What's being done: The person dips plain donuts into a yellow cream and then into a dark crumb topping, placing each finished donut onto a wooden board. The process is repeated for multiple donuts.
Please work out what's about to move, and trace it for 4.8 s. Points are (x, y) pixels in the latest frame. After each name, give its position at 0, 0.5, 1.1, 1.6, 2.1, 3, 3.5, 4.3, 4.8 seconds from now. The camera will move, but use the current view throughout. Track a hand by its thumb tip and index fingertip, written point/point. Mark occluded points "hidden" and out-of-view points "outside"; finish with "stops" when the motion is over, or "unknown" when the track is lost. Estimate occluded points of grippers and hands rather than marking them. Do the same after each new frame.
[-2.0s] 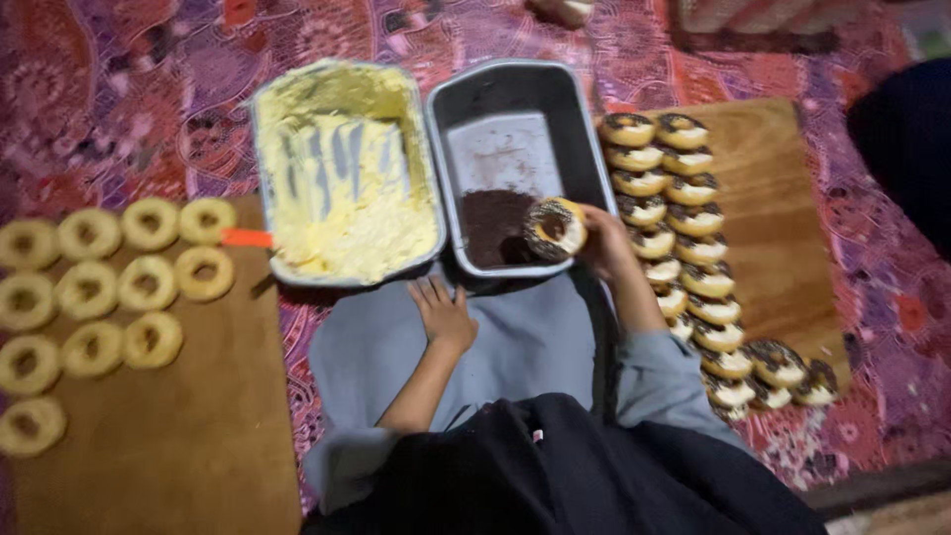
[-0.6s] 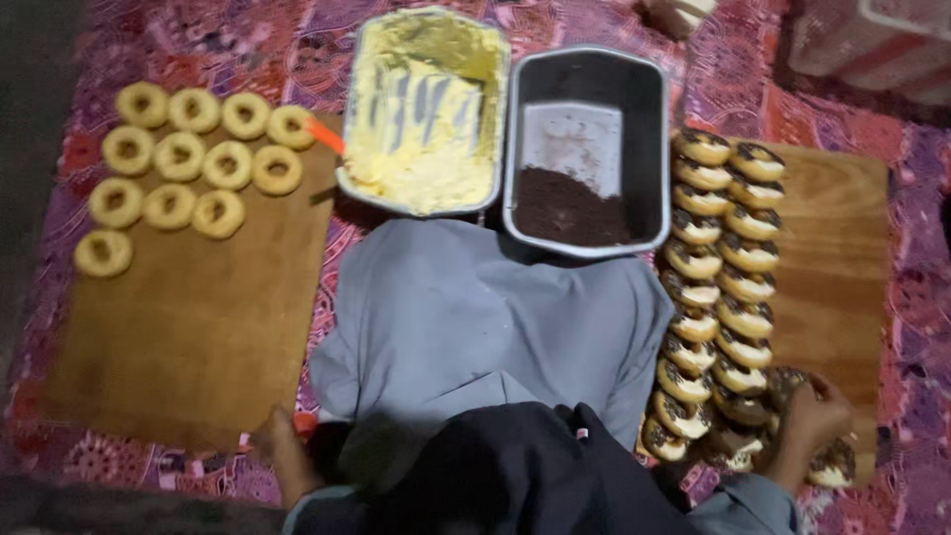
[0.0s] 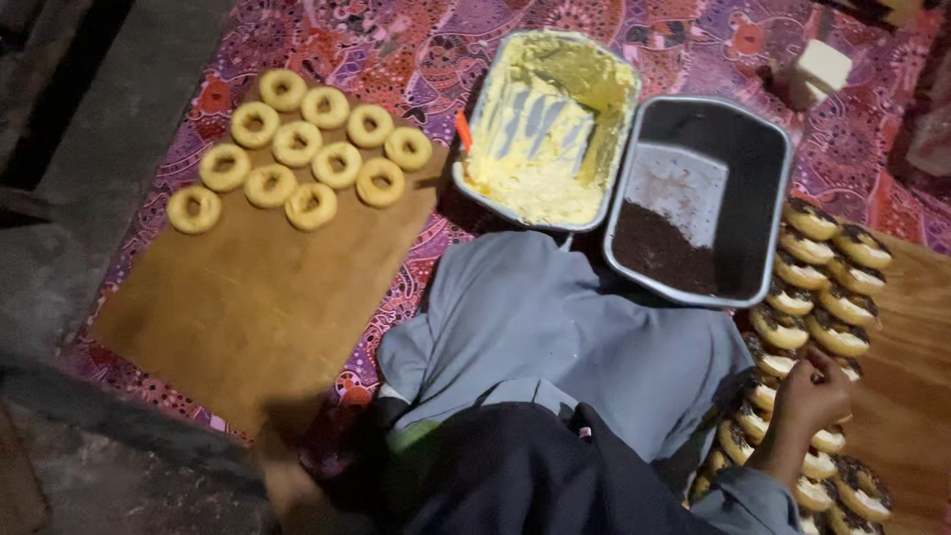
ring donut: (380, 181) (380, 181) (417, 176) (475, 245) (469, 224) (587, 249) (615, 275) (639, 235) (720, 309)
ring donut: (407, 147) (407, 147) (397, 174) (461, 255) (465, 250) (522, 260) (553, 277) (529, 279) (523, 276)
left hand: (313, 390)/(313, 407) (354, 240)/(355, 254) (402, 179)/(377, 175) (442, 241)/(458, 236) (442, 232)/(467, 224) (490, 240)/(524, 237) (521, 255)/(556, 258) (506, 256)/(531, 258) (500, 259)/(525, 260)
right hand: (811, 357)/(813, 346) (767, 339)/(771, 316) (646, 289)/(644, 278) (488, 259)/(493, 233) (486, 236)/(481, 218) (570, 292)/(569, 257) (590, 310)/(597, 283) (641, 237)/(643, 222) (751, 334)/(747, 315)

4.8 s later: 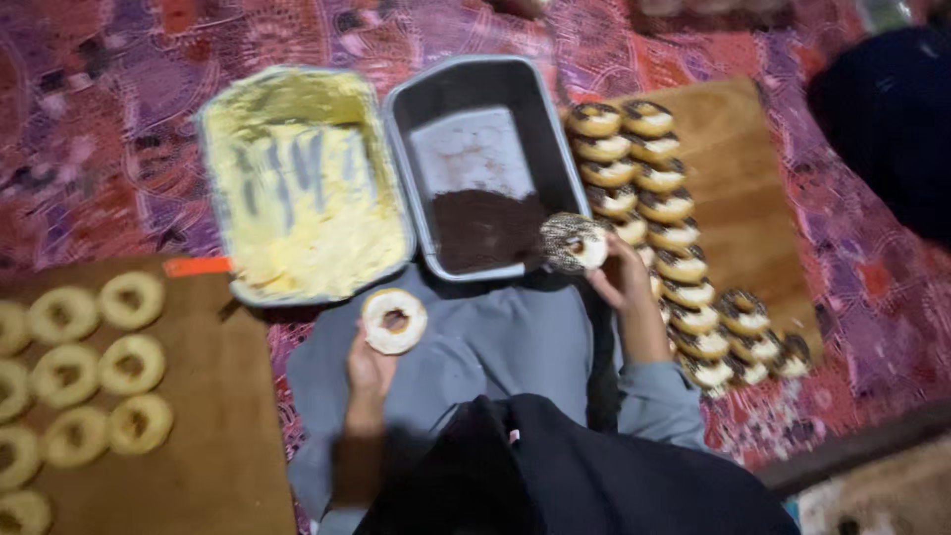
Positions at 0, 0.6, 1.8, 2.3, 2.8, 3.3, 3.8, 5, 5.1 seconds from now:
ring donut: (572, 242) (736, 288) (728, 294) stops
ring donut: (392, 320) (394, 309) (548, 242) (763, 260) (717, 263) stops
ring donut: (140, 424) (140, 424) (140, 424) (140, 424) (140, 424) (140, 424) (129, 352) (323, 311) (306, 255)
ring donut: (132, 366) (132, 366) (132, 366) (132, 366) (132, 366) (132, 366) hidden (325, 344) (317, 345)
left hand: (358, 321)/(385, 302) (362, 308)/(392, 288) (360, 322)/(373, 307) (355, 312)/(368, 299) (339, 326)/(350, 312) (148, 429)/(145, 466) (137, 335)/(115, 370) (299, 358)/(314, 324) (284, 364)/(305, 331)
right hand: (607, 246)/(595, 230) (765, 301)/(772, 294) (578, 227)/(557, 218) (782, 262)/(787, 254) (758, 269)/(758, 265) (629, 297)/(630, 288) (571, 279)/(570, 265) (349, 322)/(338, 296) (328, 273)/(314, 254)

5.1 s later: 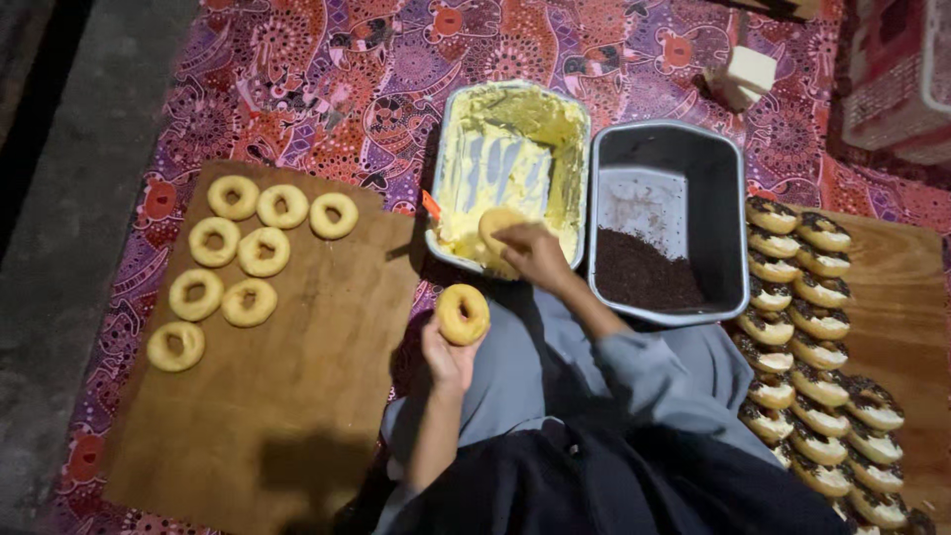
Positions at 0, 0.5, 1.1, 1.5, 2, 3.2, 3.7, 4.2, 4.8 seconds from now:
ring donut: (504, 233) (495, 250) (549, 294) (605, 315) (638, 298) (716, 311) (874, 362) (867, 370) (867, 370)
ring donut: (462, 314) (468, 305) (524, 317) (578, 311) (575, 309) (518, 319) (544, 309) (648, 357) (644, 256)
left hand: (431, 317)/(454, 299) (437, 304)/(458, 287) (499, 290)/(527, 277) (553, 297)/(566, 279) (540, 290)/(572, 281) (481, 310)/(505, 305) (504, 297)/(525, 290) (605, 326)/(620, 334) (494, 301)/(513, 297)
right hand: (503, 257)/(497, 237) (487, 276)/(482, 261) (553, 318)/(551, 285) (605, 332)/(608, 309) (618, 326)/(632, 297) (751, 321)/(734, 299) (908, 374)/(910, 366) (659, 326)/(632, 323) (641, 262)/(636, 257)

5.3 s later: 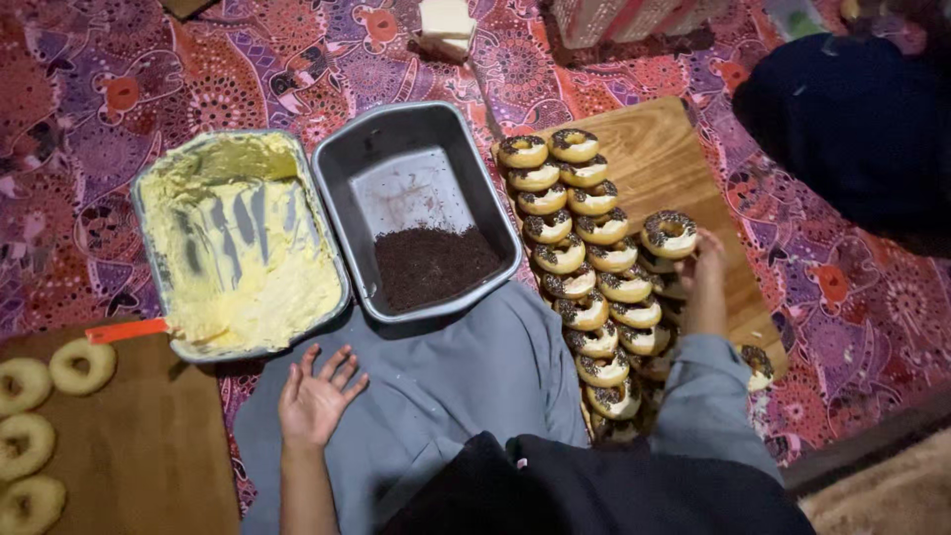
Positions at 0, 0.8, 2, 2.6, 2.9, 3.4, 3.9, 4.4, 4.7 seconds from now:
ring donut: (670, 233) (644, 227) stops
ring donut: (30, 505) (30, 505) (281, 346) (287, 301) (259, 339) (315, 334) (423, 259) (590, 226) (639, 187)
ring donut: (21, 444) (21, 444) (259, 390) (279, 368) (281, 374) (317, 355) (354, 362) (339, 370) (339, 367)
left hand: (293, 365)/(317, 348) outside (214, 394)/(234, 371) (237, 382)/(252, 360) (243, 378)/(259, 353) (277, 358)/(304, 331) (315, 363)/(338, 343) (301, 375)/(326, 356) (302, 369)/(325, 362)
right hand: (699, 230)/(698, 219) (599, 291)/(593, 281) (274, 381)/(257, 358) (263, 328)/(258, 312) (254, 370)/(239, 351) (325, 381)/(306, 343) (416, 272)/(419, 258) (621, 217)/(608, 213) (663, 177)/(671, 167)

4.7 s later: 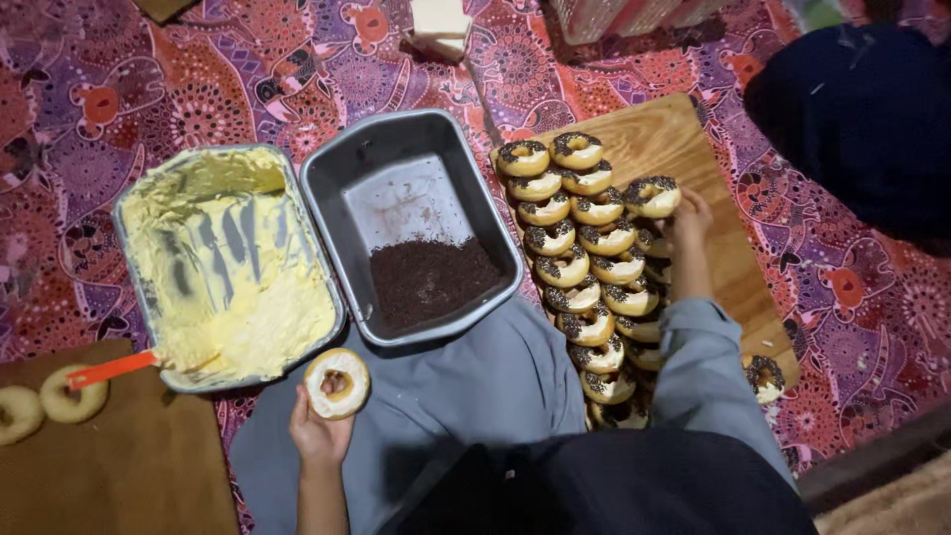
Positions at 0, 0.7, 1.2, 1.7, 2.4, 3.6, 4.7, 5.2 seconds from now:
ring donut: (651, 196) (645, 222) stops
ring donut: (336, 383) (417, 366) (407, 279) (640, 216) (630, 193) stops
ring donut: outside outside outside outside outside (36, 474) (214, 359) (206, 432)
ring donut: outside outside outside outside outside (11, 506) (220, 433) (233, 439)
left hand: (297, 386)/(321, 379) (368, 366)/(397, 359) (291, 395)/(313, 381) (285, 395)/(312, 374) (285, 425)/(305, 401) (98, 452)/(67, 469) (214, 407)/(242, 387) (232, 408)/(260, 374)
right hand: (676, 187)/(686, 176) (424, 331)/(407, 332) (408, 293)/(410, 282) (671, 223)/(663, 209) (614, 173)/(618, 172) (287, 398)/(287, 350) (254, 360)/(240, 346) (271, 423)/(242, 396)

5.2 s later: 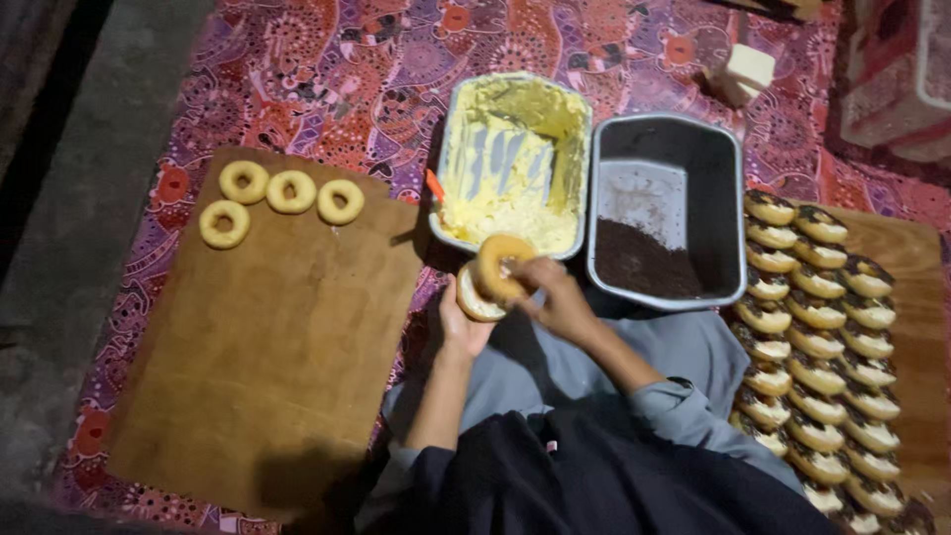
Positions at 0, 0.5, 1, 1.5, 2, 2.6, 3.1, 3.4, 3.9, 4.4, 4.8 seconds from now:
ring donut: (507, 266) (622, 263) (614, 255) (733, 288) (872, 247) (866, 258) (866, 258) (866, 258) (866, 258) hidden hidden
ring donut: (480, 293) (548, 310) (537, 304) (532, 308) (556, 305) (624, 341) (658, 267) (739, 287) (879, 237) (866, 239) (866, 239)
left hand: (449, 279)/(479, 265) (504, 279)/(538, 275) (493, 294)/(523, 293) (484, 297)/(516, 294) (509, 288)/(545, 292) (587, 314)/(599, 319) (507, 306)/(525, 304) (506, 301)/(528, 297) (516, 297)/(539, 292) (518, 295)/(539, 288) (406, 293)/(428, 290)
right hand: (513, 296)/(510, 262) (570, 294)/(583, 263) (608, 269)/(606, 253) (764, 300)/(755, 286) (887, 257)/(905, 249) (637, 318)/(613, 317) (652, 272)/(653, 261) (772, 295)/(759, 283) (901, 244)/(917, 238) (862, 251)/(876, 238) (533, 340)/(523, 333)

